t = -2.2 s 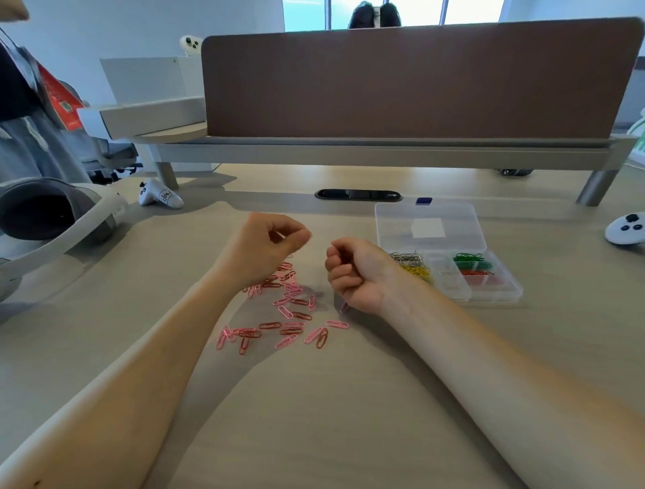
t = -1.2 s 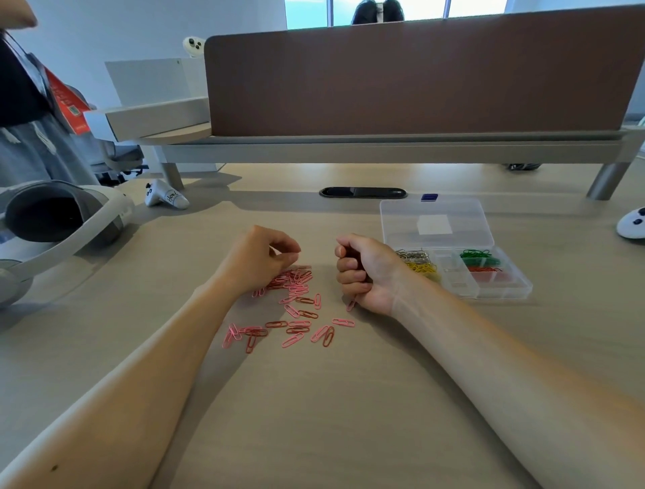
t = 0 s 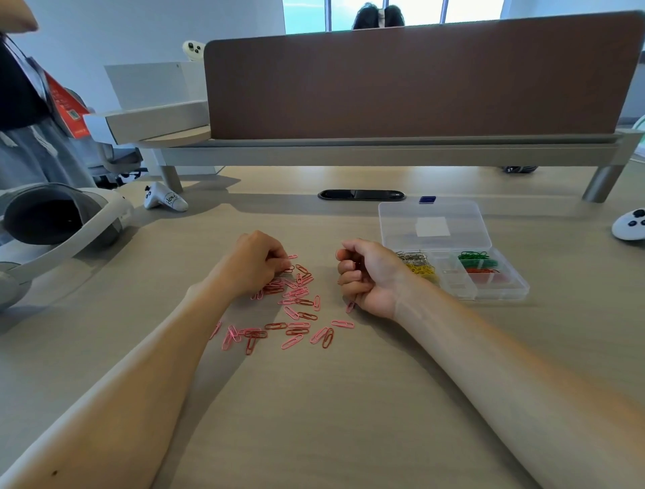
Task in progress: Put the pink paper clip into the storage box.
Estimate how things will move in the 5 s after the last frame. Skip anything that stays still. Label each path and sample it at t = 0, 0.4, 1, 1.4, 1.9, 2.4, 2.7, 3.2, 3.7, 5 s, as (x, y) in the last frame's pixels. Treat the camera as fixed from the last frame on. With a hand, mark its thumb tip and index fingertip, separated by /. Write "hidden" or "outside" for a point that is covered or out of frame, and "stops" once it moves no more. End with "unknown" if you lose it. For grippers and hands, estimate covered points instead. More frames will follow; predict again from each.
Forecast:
left hand: (287, 260)/(286, 265) (329, 258)/(329, 246) (301, 266)/(302, 267) (307, 262)/(307, 263) (300, 279)/(301, 281) (298, 275)/(303, 275) (294, 282)/(298, 283) (305, 265)/(305, 262) (339, 262)/(337, 251) (312, 318)/(315, 313)
right hand: (340, 246)/(343, 256) (334, 250)/(331, 264) (342, 247)/(345, 257) (342, 247)/(345, 257) (343, 246)/(344, 257) (341, 246)/(343, 258) (341, 246)/(342, 259) (341, 247)/(340, 259) (334, 254)/(337, 268) (344, 248)/(348, 259)

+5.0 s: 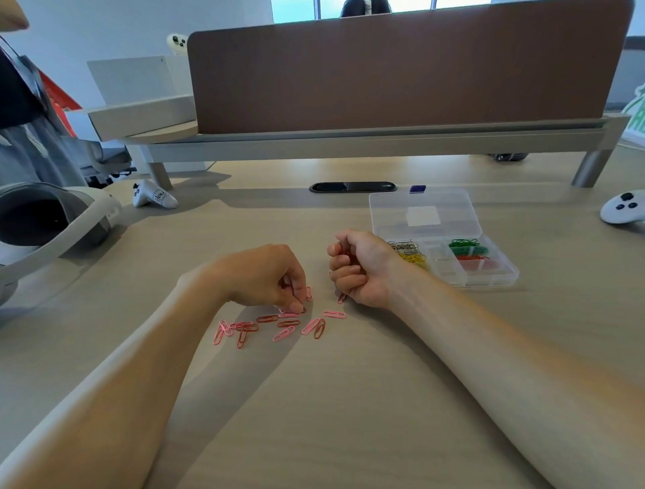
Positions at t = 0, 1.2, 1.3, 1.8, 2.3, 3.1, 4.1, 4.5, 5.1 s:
bunch of red paper clips: hidden (345, 254) (343, 253) (345, 256) (341, 257) hidden hidden (340, 259) (369, 245)
pile of pink paper clips: (285, 315) (285, 315) (285, 315) (285, 315) (285, 315) (285, 315) (285, 315) (285, 315) (314, 289)
left hand: (304, 309)/(306, 305) (270, 321)/(273, 311) (273, 318)/(273, 314) (293, 325)/(297, 318) (299, 301)/(300, 301) (330, 334)/(338, 321) (295, 223)/(296, 224) (238, 308)/(211, 262) (348, 296)/(327, 253)
right hand: (334, 239)/(338, 250) (330, 242)/(335, 253) (329, 242)/(334, 253) (330, 240)/(334, 254) (325, 242)/(327, 256) (338, 238)/(347, 249) (317, 250)/(328, 259) (320, 248)/(331, 258) (354, 232)/(362, 242)

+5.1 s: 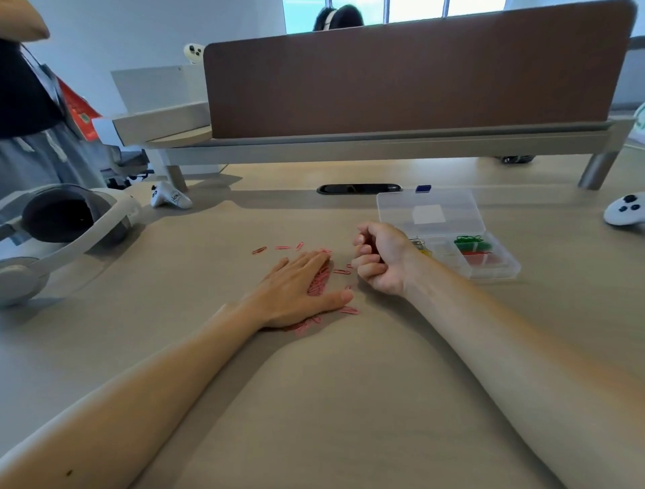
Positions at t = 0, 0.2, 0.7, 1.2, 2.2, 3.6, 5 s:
left hand: (349, 291)/(331, 252) (302, 231)/(300, 226) (274, 253)/(270, 254) (304, 272)/(306, 271) (335, 259)/(326, 257) (341, 250)/(339, 253) (325, 275)/(328, 266)

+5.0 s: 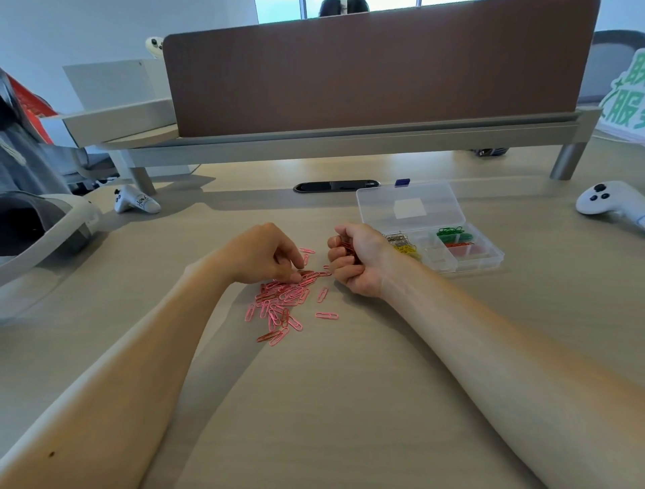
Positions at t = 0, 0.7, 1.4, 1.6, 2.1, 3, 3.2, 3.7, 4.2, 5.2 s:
bunch of red paper clips: (349, 247) (348, 249) (338, 257) (338, 257) (339, 251) (339, 250) (339, 250) (338, 250) (337, 251) (323, 268)
left hand: (301, 278)/(304, 268) (299, 270)/(297, 273) (336, 247)/(338, 242) (332, 239)/(336, 234) (280, 283)/(279, 280) (290, 269)/(282, 270) (284, 274)/(280, 272) (287, 281)/(283, 282) (282, 274)/(289, 274) (302, 235)/(306, 235)
right hand: (334, 233)/(339, 242) (334, 233)/(336, 243) (320, 244)/(318, 253) (319, 244)/(325, 251) (320, 238)/(329, 246) (322, 237)/(327, 247) (322, 237)/(327, 247) (321, 236)/(326, 248) (321, 236)/(324, 248) (304, 247)/(298, 267)

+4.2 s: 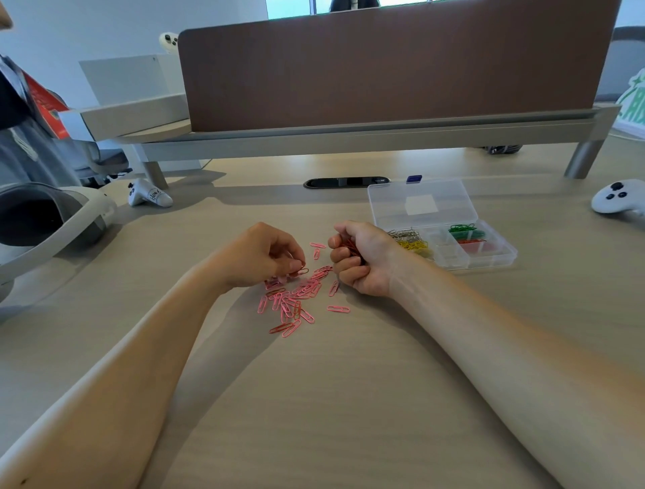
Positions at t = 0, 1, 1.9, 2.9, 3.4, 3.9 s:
bunch of red paper clips: (350, 245) (335, 262) (340, 255) (339, 257) (342, 252) (340, 251)
left hand: (294, 267)/(301, 267) (316, 228)/(319, 229) (263, 284)/(273, 276) (285, 241)/(280, 244) (295, 281)/(293, 271) (280, 285)/(277, 282)
right hand: (333, 231)/(337, 242) (316, 241)/(311, 260) (320, 241)/(327, 250) (319, 241)/(323, 251) (320, 242)/(333, 246) (321, 237)/(330, 245)

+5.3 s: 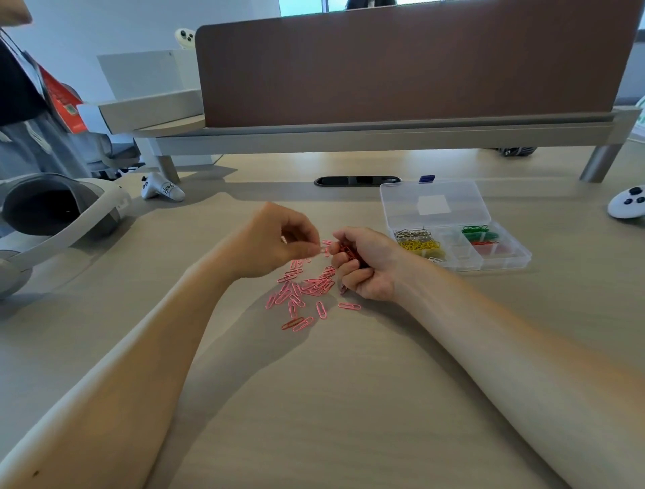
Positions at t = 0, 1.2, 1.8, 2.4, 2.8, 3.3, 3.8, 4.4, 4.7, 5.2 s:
clear plastic storage box: (450, 230) (450, 230) (450, 230) (450, 230) (452, 233) (449, 240) (446, 243) stops
bunch of red paper clips: (353, 253) (350, 255) (381, 223) hidden hidden hidden (485, 235) (479, 249) (477, 253) (475, 256)
left hand: (317, 252)/(319, 248) (328, 251)/(321, 249) (332, 271)/(326, 265) (391, 267)/(397, 248) (414, 271)/(399, 272) (413, 283)/(390, 284) (411, 283)/(389, 283) (411, 280)/(388, 281) stops
right hand: (331, 239)/(338, 247) (331, 237)/(336, 250) (357, 214)/(371, 218) (487, 145)/(489, 183) (522, 157)/(523, 190) (499, 176)/(491, 203) (485, 181)/(477, 212) (481, 182)/(465, 216) (484, 177)/(456, 219) (499, 169)/(455, 213)

